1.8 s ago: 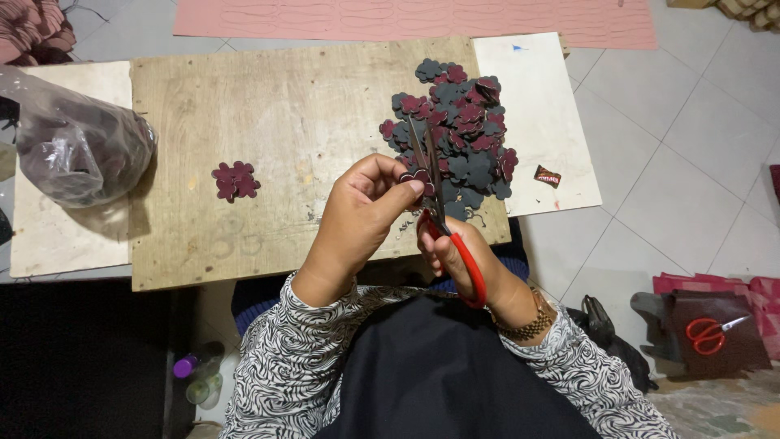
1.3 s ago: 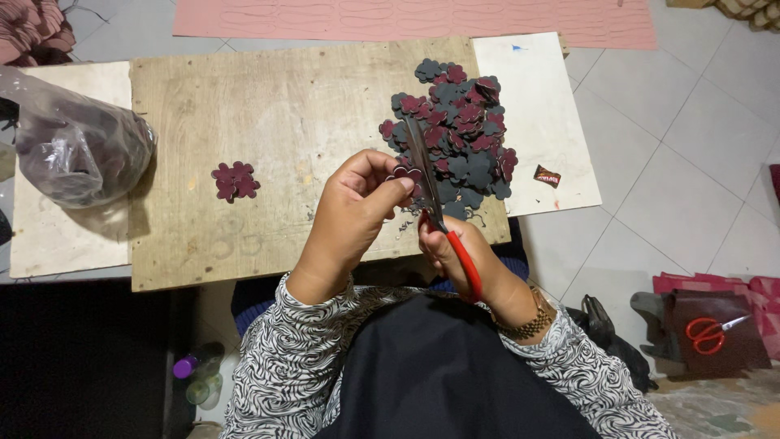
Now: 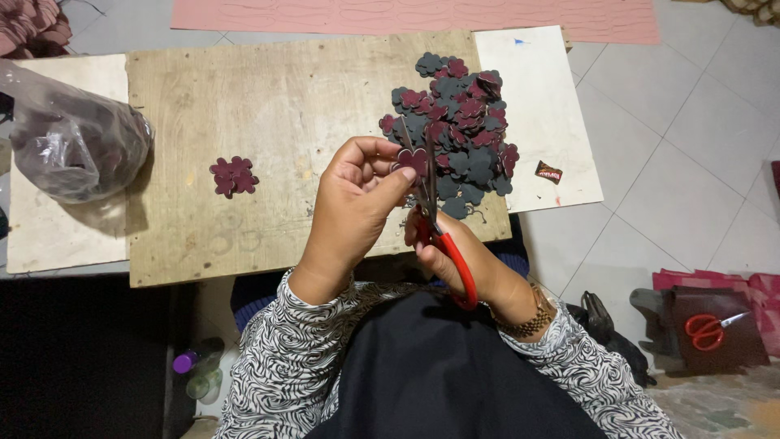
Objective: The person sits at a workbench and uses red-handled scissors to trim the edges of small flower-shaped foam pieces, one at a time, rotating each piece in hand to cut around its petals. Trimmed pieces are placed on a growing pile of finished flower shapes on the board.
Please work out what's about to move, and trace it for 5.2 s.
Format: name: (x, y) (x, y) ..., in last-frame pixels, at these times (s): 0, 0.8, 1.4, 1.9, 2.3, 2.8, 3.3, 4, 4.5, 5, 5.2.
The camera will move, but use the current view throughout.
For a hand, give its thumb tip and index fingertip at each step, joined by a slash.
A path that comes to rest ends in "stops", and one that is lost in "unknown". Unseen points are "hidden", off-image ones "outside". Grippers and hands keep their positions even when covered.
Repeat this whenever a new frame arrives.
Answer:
maroon foam flower piece: (412, 165) (422, 162) (413, 166) (409, 171) (418, 181) (430, 181) (431, 190) (430, 189) (424, 186) (411, 181) (406, 176)
left hand: (407, 170)/(398, 151) (419, 171)/(403, 154) (413, 172)/(394, 154) (399, 166)/(391, 151) (415, 183)/(406, 164) (421, 182)/(417, 179) (427, 189)/(423, 186) (426, 186)/(420, 193) (416, 180)/(412, 181) (406, 174)/(402, 175) (400, 174)/(397, 174)
right hand: (425, 251)/(410, 239) (442, 247)/(419, 241) (442, 248)/(426, 248) (442, 248)/(424, 251) (446, 260)/(419, 253) (459, 256)/(420, 249) (459, 254)/(420, 249) (449, 245)/(424, 249) (447, 244)/(426, 246) (441, 239)/(427, 249) (437, 239)/(429, 251)

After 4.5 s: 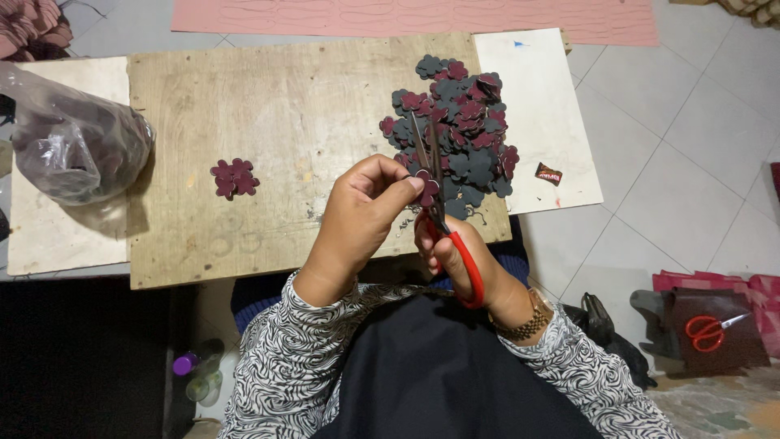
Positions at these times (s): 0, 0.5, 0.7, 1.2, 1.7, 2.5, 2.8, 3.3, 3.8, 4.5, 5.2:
red-handled scissors: (438, 217) (435, 218) (434, 218) (446, 198) (435, 212) (430, 221) (431, 222) (429, 223) (430, 225) (429, 225) (436, 206)
maroon foam flower piece: (424, 188) (411, 183) (406, 178) (406, 171) (402, 173) (398, 183) (397, 183) (392, 177) (389, 175) (386, 173) (385, 156)
left hand: (417, 182)/(412, 183) (406, 176)/(402, 177) (400, 176)/(398, 175) (402, 177)/(397, 152) (399, 173)/(399, 163) (404, 180)/(394, 154) (404, 183)/(395, 157) (398, 178)/(385, 150) (394, 179)/(378, 148) (392, 176)/(380, 153) (378, 167)/(377, 135)
right hand: (447, 246)/(426, 247) (442, 241)/(427, 251) (437, 240)/(429, 252) (451, 223)/(431, 233) (434, 242)/(408, 233) (435, 250)/(416, 247) (435, 251)/(425, 253) (435, 248)/(432, 257) (435, 249)/(434, 259) (433, 258)/(428, 255) (447, 229)/(416, 237)

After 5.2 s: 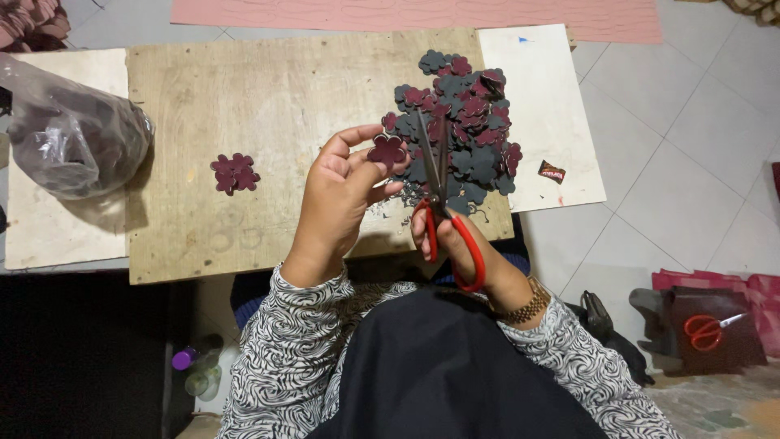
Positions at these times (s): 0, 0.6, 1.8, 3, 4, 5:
red-handled scissors: (439, 204) (464, 190) (465, 184) (471, 181) (470, 184) (422, 206)
maroon foam flower piece: (388, 152) (389, 153) (380, 149) hidden (246, 164) (246, 164)
maroon foam flower piece: hidden hidden (400, 161) (400, 161) (366, 151) (396, 154)
left hand: (380, 163)/(379, 131) (387, 159)/(380, 136) (346, 160)/(360, 125) (327, 152)/(256, 129) (359, 151)/(364, 147) (389, 161)/(363, 125)
right hand: (449, 227)/(418, 234) (470, 197)/(432, 209) (454, 190)/(434, 206) (456, 184)/(440, 198) (452, 188)/(436, 201) (412, 252)/(392, 229)

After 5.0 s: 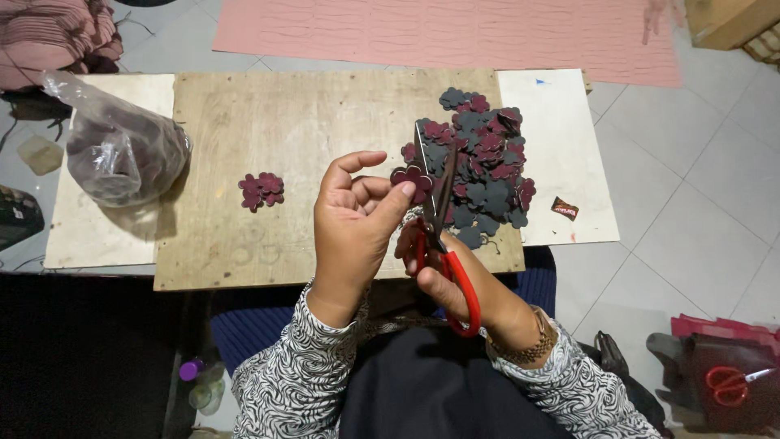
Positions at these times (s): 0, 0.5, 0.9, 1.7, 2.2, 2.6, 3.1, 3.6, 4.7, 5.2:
maroon foam flower piece: (412, 184) (423, 191) (425, 190) (413, 196) (431, 212) (435, 216) (439, 211) (439, 208) (423, 207) (418, 206)
left hand: (406, 189)/(383, 155) (416, 196)/(391, 161) (418, 196)/(393, 161) (407, 193)/(399, 173) (424, 212)/(423, 208) (429, 217)/(423, 218) (430, 209)/(429, 216) (430, 206)/(430, 211) (412, 201)/(412, 201) (410, 203)/(406, 193)
right hand: (422, 278)/(404, 254) (443, 280)/(415, 256) (445, 274)/(423, 259) (447, 275)/(429, 269) (460, 282)/(432, 279) (466, 281)/(433, 278) (452, 275)/(425, 267) (454, 273)/(430, 265) (445, 264)/(437, 271) (444, 261)/(438, 272)

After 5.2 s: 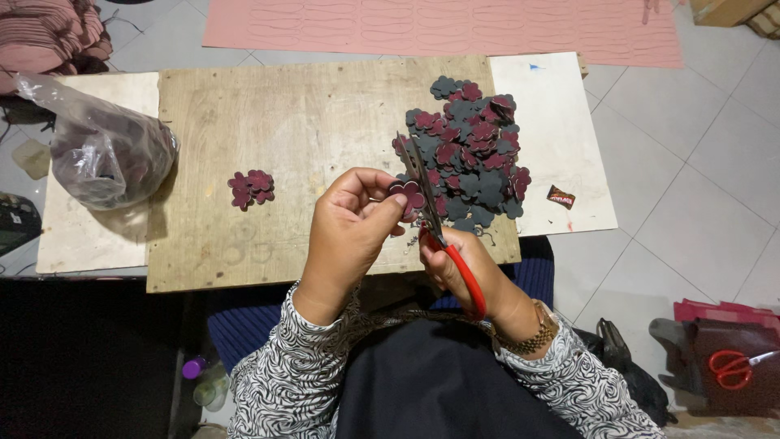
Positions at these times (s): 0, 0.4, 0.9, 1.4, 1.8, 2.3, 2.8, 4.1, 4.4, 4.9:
maroon foam flower piece: (407, 200) (398, 197) (389, 188) (390, 188) (397, 187) (401, 186) (400, 184) (401, 193) (403, 194) (415, 206)
left hand: (400, 197)/(397, 187) (394, 195)/(385, 176) (388, 186)/(380, 177) (387, 187)/(386, 168) (399, 187)/(386, 158) (401, 186)/(386, 158) (393, 188)/(392, 176) (397, 197)/(373, 160) (399, 194)/(391, 176) (407, 205)/(404, 199)
right hand: (436, 255)/(432, 266) (433, 254)/(433, 267) (428, 254)/(430, 270) (430, 265)/(412, 257) (428, 264)/(413, 254) (430, 256)/(419, 259) (435, 260)/(416, 262) (433, 269)/(426, 268) (434, 270)/(424, 266) (442, 280)/(426, 271)

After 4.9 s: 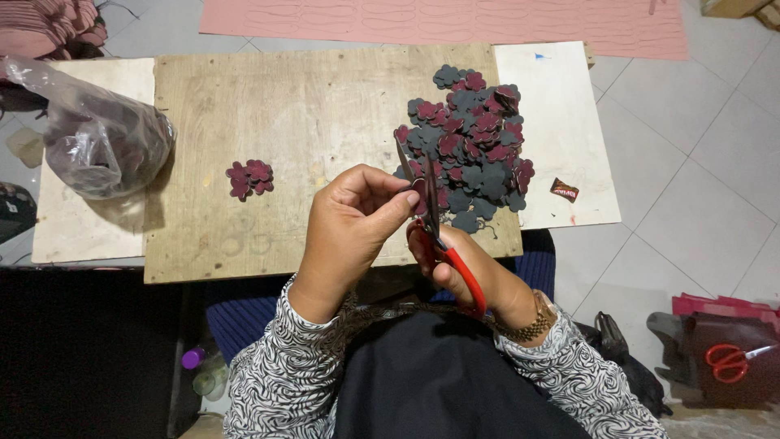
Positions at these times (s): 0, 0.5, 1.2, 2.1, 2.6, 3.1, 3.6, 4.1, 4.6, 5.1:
maroon foam flower piece: (417, 198) (422, 204) (422, 207) (429, 202) (421, 198) (411, 196) (407, 198) (410, 201) (408, 202) (395, 196)
left hand: (409, 197)/(406, 191) (419, 203)/(413, 200) (416, 205)/(416, 204) (419, 194)/(421, 200) (412, 190)/(413, 193) (402, 185)/(404, 186) (397, 184)/(401, 185) (401, 188)/(404, 190) (400, 189)/(403, 191) (387, 185)/(389, 184)
right hand: (444, 273)/(427, 263) (451, 274)/(419, 264) (446, 267)/(425, 261) (442, 257)/(419, 253) (442, 256)/(421, 254) (435, 248)/(427, 258) (438, 256)/(414, 251) (436, 251)/(419, 257) (435, 250)/(421, 260) (436, 247)/(429, 256)

